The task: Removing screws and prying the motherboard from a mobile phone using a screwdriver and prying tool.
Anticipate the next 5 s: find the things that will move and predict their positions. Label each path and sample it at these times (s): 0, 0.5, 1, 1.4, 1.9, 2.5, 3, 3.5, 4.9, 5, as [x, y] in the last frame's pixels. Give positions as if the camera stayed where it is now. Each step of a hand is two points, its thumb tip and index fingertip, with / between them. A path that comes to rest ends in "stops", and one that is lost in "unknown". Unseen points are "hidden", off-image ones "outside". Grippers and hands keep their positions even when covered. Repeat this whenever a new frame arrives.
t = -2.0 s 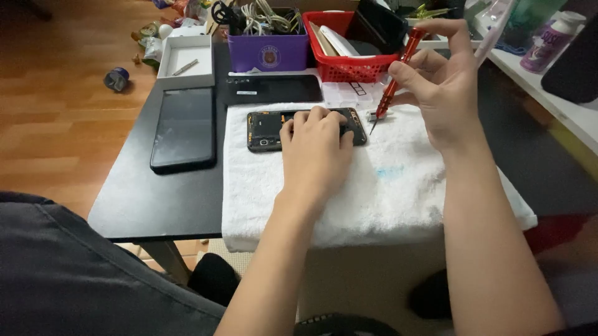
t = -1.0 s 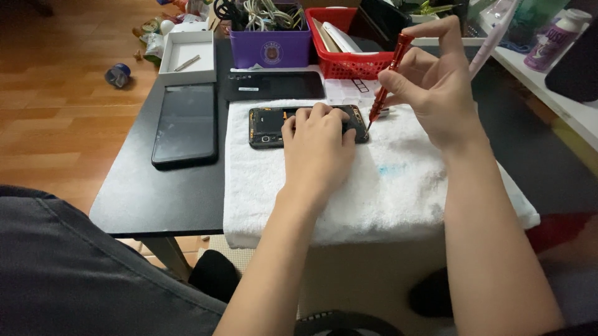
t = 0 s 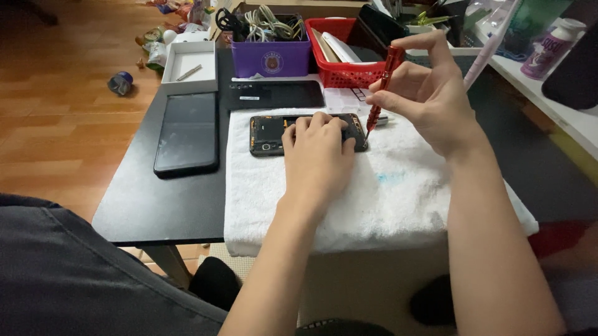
right hand: [372, 98]/[392, 51] [379, 95]/[383, 50] [361, 96]/[380, 49] [367, 98]/[380, 47] [363, 97]/[387, 48] [373, 97]/[386, 50] [363, 100]/[386, 49] stops

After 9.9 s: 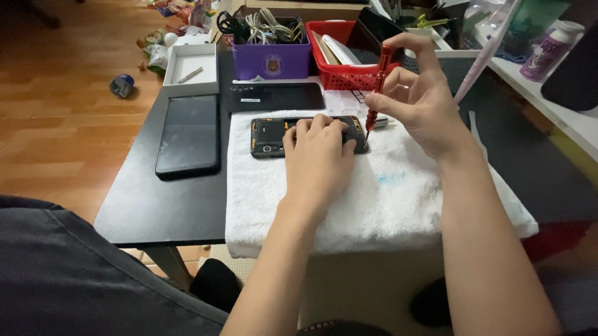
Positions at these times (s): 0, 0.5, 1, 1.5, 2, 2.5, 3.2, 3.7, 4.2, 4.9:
red precision screwdriver: [378, 88] [378, 87] [378, 87] [379, 88] [378, 88] [378, 87] [378, 88] [394, 77] stops
left hand: [351, 142]/[344, 136] [350, 143]/[342, 139] [350, 142]/[342, 139] [350, 143]/[344, 137] [350, 142]/[344, 136] [351, 143]/[341, 139] [354, 145]/[349, 135] [364, 150]/[358, 143] [347, 144]/[352, 139] [345, 145]/[353, 136]
right hand: [364, 102]/[384, 47] [377, 97]/[382, 49] [369, 97]/[383, 49] [376, 96]/[383, 49] [365, 101]/[384, 47] [376, 98]/[382, 48] [374, 98]/[382, 47] [387, 79]/[407, 33] stops

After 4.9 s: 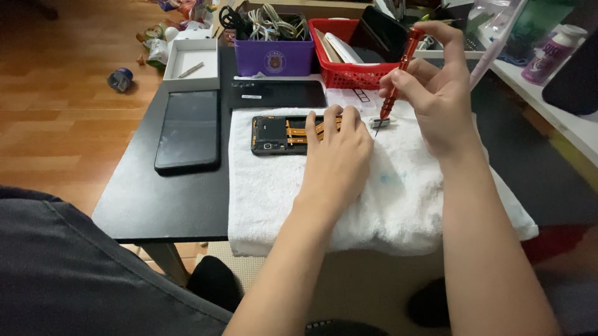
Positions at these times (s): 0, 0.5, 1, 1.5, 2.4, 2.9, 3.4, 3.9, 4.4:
red precision screwdriver: [398, 77] [404, 76] [401, 108] [398, 106] [433, 92] [431, 91] [427, 84] [418, 150] [387, 150]
black smartphone without back cover: [308, 134] [308, 134] [308, 134] [308, 134] [308, 134] [308, 134] [313, 134] [310, 132] [309, 110]
left hand: [346, 143]/[354, 135] [363, 135]/[359, 136] [367, 108]/[356, 109] [368, 106]/[358, 106] [296, 121]/[292, 99] [324, 161]/[265, 91] [297, 159]/[239, 76] [294, 160]/[249, 81] [302, 117]/[239, 48]
right hand: [394, 74]/[414, 30] [399, 73]/[414, 30] [373, 109]/[365, 115] [370, 112]/[368, 116] [415, 84]/[415, 90] [414, 80]/[413, 90] [407, 88]/[402, 93] [394, 156]/[387, 151] [361, 121]/[359, 118]

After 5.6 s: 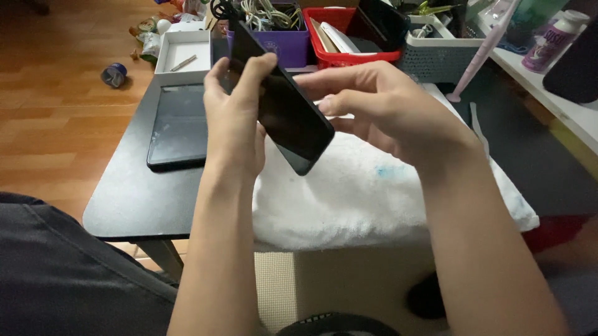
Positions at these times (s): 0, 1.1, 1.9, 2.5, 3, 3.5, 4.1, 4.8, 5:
black smartphone without back cover: [278, 100] [267, 97] [273, 103] [277, 97] [273, 96] [276, 95] [278, 88] [276, 82] [278, 66]
left hand: [269, 57]/[232, 57] [274, 53]/[206, 67] [284, 62]/[218, 70] [297, 72]/[234, 55] [270, 55]/[246, 66] [273, 55]/[243, 64] [275, 52]/[211, 93] [256, 43]/[268, 57] [240, 33]/[267, 46]
right hand: [319, 107]/[284, 84] [328, 128]/[301, 108] [327, 136]/[294, 109] [333, 122]/[300, 106] [326, 120]/[284, 85] [318, 132]/[283, 88] [323, 135]/[297, 126] [319, 129]/[293, 109] [326, 115]/[293, 82]

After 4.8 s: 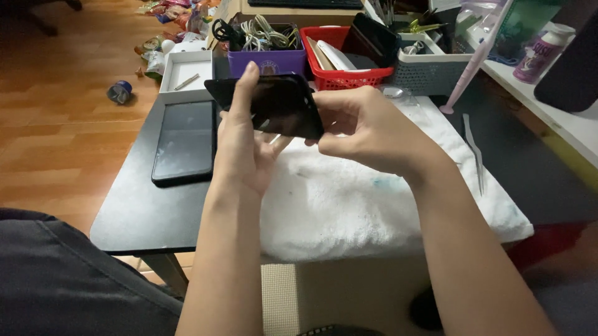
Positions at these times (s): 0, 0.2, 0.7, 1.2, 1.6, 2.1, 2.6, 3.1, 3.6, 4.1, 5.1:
black smartphone without back cover: [271, 106] [272, 93] [289, 93] [278, 91] [267, 92] [264, 80] [291, 101] [301, 112] [316, 126] [328, 143] [314, 136]
left hand: [253, 70]/[265, 79] [238, 61]/[264, 69] [250, 65]/[287, 84] [250, 77]/[293, 89] [234, 82]/[314, 94] [233, 73]/[299, 88] [305, 82]/[243, 61] [317, 78]/[250, 42] [318, 78]/[283, 55] [334, 96]/[300, 79] [307, 92]/[278, 82]
right hand: [315, 145]/[289, 127] [320, 133]/[288, 103] [326, 114]/[300, 103] [326, 120]/[295, 81] [324, 133]/[312, 116] [317, 125]/[320, 121] [315, 111]/[302, 111] [324, 105]/[311, 113] [321, 104]/[322, 129] [338, 120]/[347, 148] [350, 139]/[389, 133]

